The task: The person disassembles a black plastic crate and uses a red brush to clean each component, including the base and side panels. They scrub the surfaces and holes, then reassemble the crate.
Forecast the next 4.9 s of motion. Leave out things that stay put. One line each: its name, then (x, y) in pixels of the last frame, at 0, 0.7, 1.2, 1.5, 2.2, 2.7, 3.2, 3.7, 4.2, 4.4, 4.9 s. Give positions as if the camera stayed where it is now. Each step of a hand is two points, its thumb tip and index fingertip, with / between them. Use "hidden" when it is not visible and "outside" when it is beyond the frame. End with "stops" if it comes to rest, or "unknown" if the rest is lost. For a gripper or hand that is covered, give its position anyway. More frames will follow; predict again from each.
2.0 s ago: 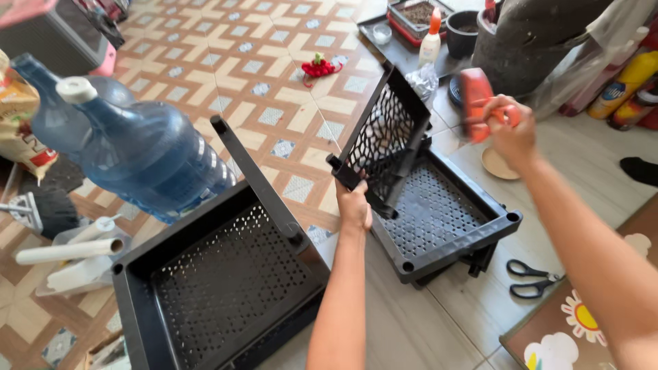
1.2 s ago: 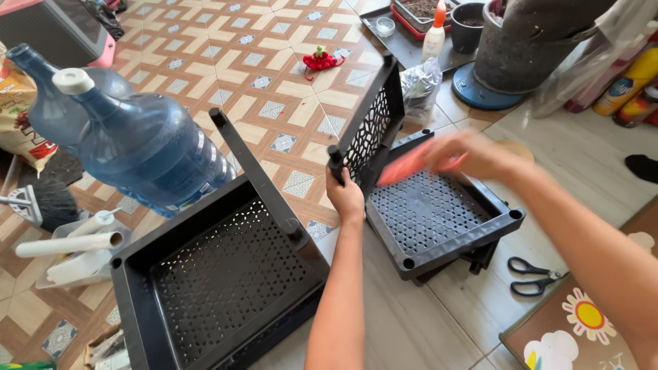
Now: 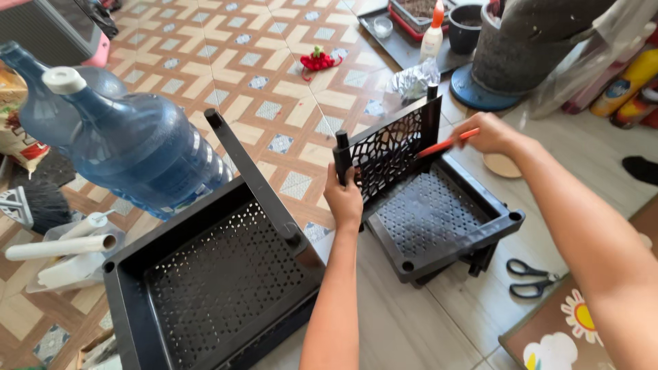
red hand brush with black bristles: (436, 148) (456, 127) (401, 159) (459, 108) (403, 128) (432, 110) (417, 108) (465, 103) (403, 164) (428, 117) (420, 149)
black lattice side panel: (391, 154) (379, 139) (394, 129) (354, 131) (367, 124) (376, 122) (347, 117) (359, 153) (377, 109) (370, 120) (350, 125)
left hand: (350, 165)/(348, 166) (345, 166)/(342, 152) (355, 172)/(353, 154) (331, 162)/(329, 162) (341, 173)/(334, 157) (345, 171)/(342, 156) (323, 162)/(313, 157) (328, 184)/(318, 179) (353, 164)/(349, 162) (346, 173)/(344, 173) (334, 174)/(317, 169)
right hand: (470, 139)/(454, 144) (484, 140)/(471, 141) (424, 166)/(419, 170) (467, 122)/(459, 119) (415, 106)/(423, 105) (447, 88)/(447, 88) (434, 123)/(429, 122) (487, 117)/(483, 114) (418, 161)/(417, 159) (436, 126)/(439, 124) (441, 154)/(436, 152)

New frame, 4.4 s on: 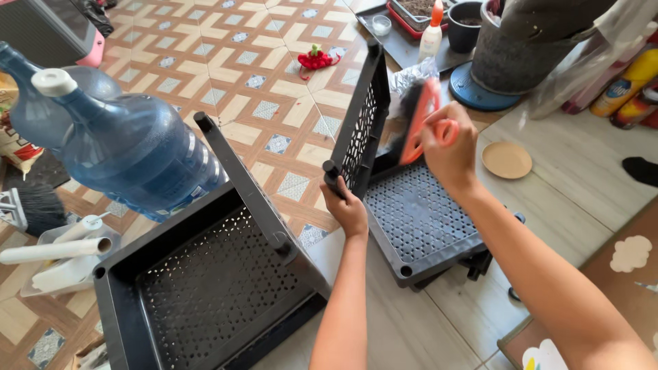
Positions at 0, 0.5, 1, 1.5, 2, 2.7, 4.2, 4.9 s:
red hand brush with black bristles: (419, 121) (412, 152) (394, 124) (448, 76) (412, 160) (410, 173) (452, 194) (461, 214)
black lattice side panel: (362, 123) (342, 128) (365, 162) (379, 160) (379, 146) (358, 147) (387, 150) (415, 135)
left hand: (339, 178)/(336, 177) (326, 178)/(310, 173) (330, 178)/(320, 170) (337, 176)/(330, 172) (345, 197)/(344, 195) (341, 203)/(341, 198) (344, 168)/(330, 156) (361, 184)/(365, 153)
right hand: (428, 130)/(431, 128) (434, 158)/(429, 156) (414, 114)/(408, 105) (447, 95)/(444, 100) (450, 158)/(438, 156) (464, 182)/(449, 186) (473, 180)/(467, 181) (499, 220)/(497, 213)

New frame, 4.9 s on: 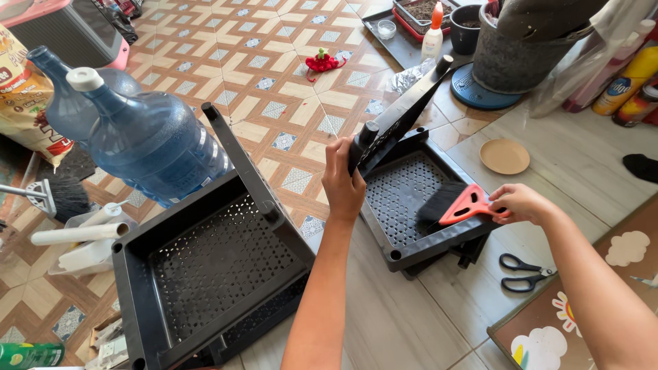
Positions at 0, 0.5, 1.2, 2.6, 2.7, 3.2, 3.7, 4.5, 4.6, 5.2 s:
red hand brush with black bristles: (461, 206) (445, 206) stops
black lattice side panel: (399, 118) (358, 73) (60, 186) (124, 195) (124, 197) (123, 195) (120, 221) stops
left hand: (350, 165)/(351, 135) (313, 119)/(291, 106) (22, 239)/outside (105, 249)/(76, 242) (106, 249)/(77, 240) (110, 258)/(76, 244) (11, 226)/outside (118, 189)/(79, 183) (118, 191)/(76, 181) (93, 193)/(50, 183)
right hand: (491, 208)/(491, 202) (453, 164)/(463, 146) (154, 279)/(150, 249) (238, 260)/(218, 243) (239, 261)/(219, 245) (235, 263)/(217, 245) (237, 268)/(218, 250) outside outside (104, 143)/(106, 140)

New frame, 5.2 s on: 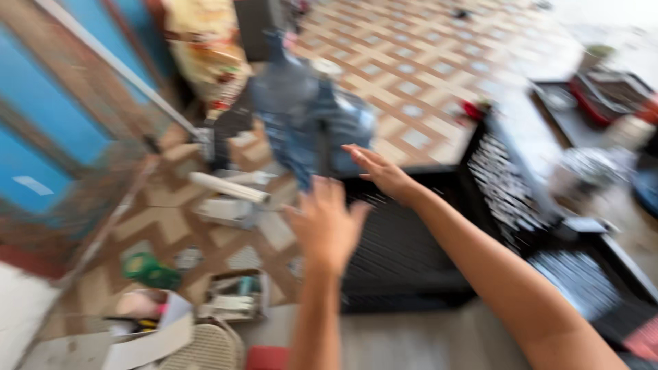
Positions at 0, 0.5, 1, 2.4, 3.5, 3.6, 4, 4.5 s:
red hand brush with black bristles: (635, 334) (635, 334) outside outside outside outside outside outside
black perforated crate tray: (581, 283) (581, 283) (581, 283) (624, 240) (588, 223) (584, 215) (588, 223) (614, 214)
left hand: (366, 204)/(332, 180) outside/(657, 329) (601, 352)/(562, 316) (592, 272)/(578, 253) (595, 271)/(573, 247) (584, 266)/(564, 244) (580, 268)/(566, 247) (588, 275)/(581, 250)
right hand: (361, 157)/(349, 150) outside outside outside outside outside outside outside

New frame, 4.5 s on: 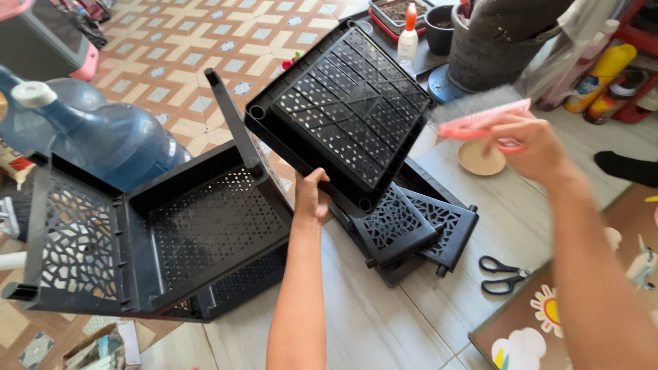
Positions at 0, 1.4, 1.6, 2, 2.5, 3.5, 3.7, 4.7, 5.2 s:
red hand brush with black bristles: (481, 118) (471, 65) (474, 83) (446, 56) (433, 59) (454, 31) (469, 13) (472, 81) (459, 84)
black perforated crate tray: (342, 113) (352, 143) (353, 140) (370, 149) (361, 150) (377, 152) (380, 157) (364, 129) (355, 126)
left hand: (328, 175)/(319, 156) (328, 202)/(324, 186) (329, 204)/(326, 185) (338, 204)/(335, 184) (336, 203)/(332, 183) (330, 215)/(327, 189) (338, 216)/(334, 192) (334, 206)/(327, 178) (338, 196)/(330, 176)
right hand: (490, 150)/(481, 155) (489, 83)/(486, 80) (491, 105)/(482, 105) (466, 88)/(455, 83) (443, 91)/(431, 88) (478, 50)/(476, 44) (479, 50)/(474, 50) (504, 104)/(501, 102) (480, 94)/(474, 92)

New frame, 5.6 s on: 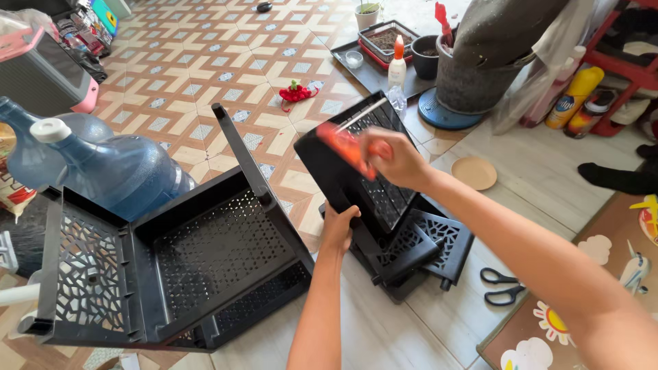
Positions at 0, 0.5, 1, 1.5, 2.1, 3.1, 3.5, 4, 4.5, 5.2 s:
red hand brush with black bristles: (347, 150) (444, 98) (420, 217) (480, 137) (486, 92) (420, 94) (462, 148) (489, 177) (486, 150) (463, 117)
black perforated crate tray: (362, 175) (358, 155) (359, 141) (348, 149) (371, 163) (370, 178) (393, 171) (414, 176) (400, 148) (404, 187)
left hand: (358, 211)/(349, 194) (353, 207)/(343, 194) (340, 212)/(336, 198) (324, 215)/(328, 207) (333, 227)/(334, 215) (340, 221)/(336, 202) (365, 233)/(363, 203) (382, 216)/(322, 203) (367, 196)/(343, 195) (382, 208)/(351, 192)
right hand: (371, 156)/(365, 156) (460, 126)/(451, 125) (458, 218)/(463, 222) (503, 160)/(493, 161) (508, 118)/(507, 114) (457, 106)/(455, 100) (445, 126)/(467, 132) (460, 189)/(481, 181) (471, 163)/(483, 168) (486, 137)/(482, 138)

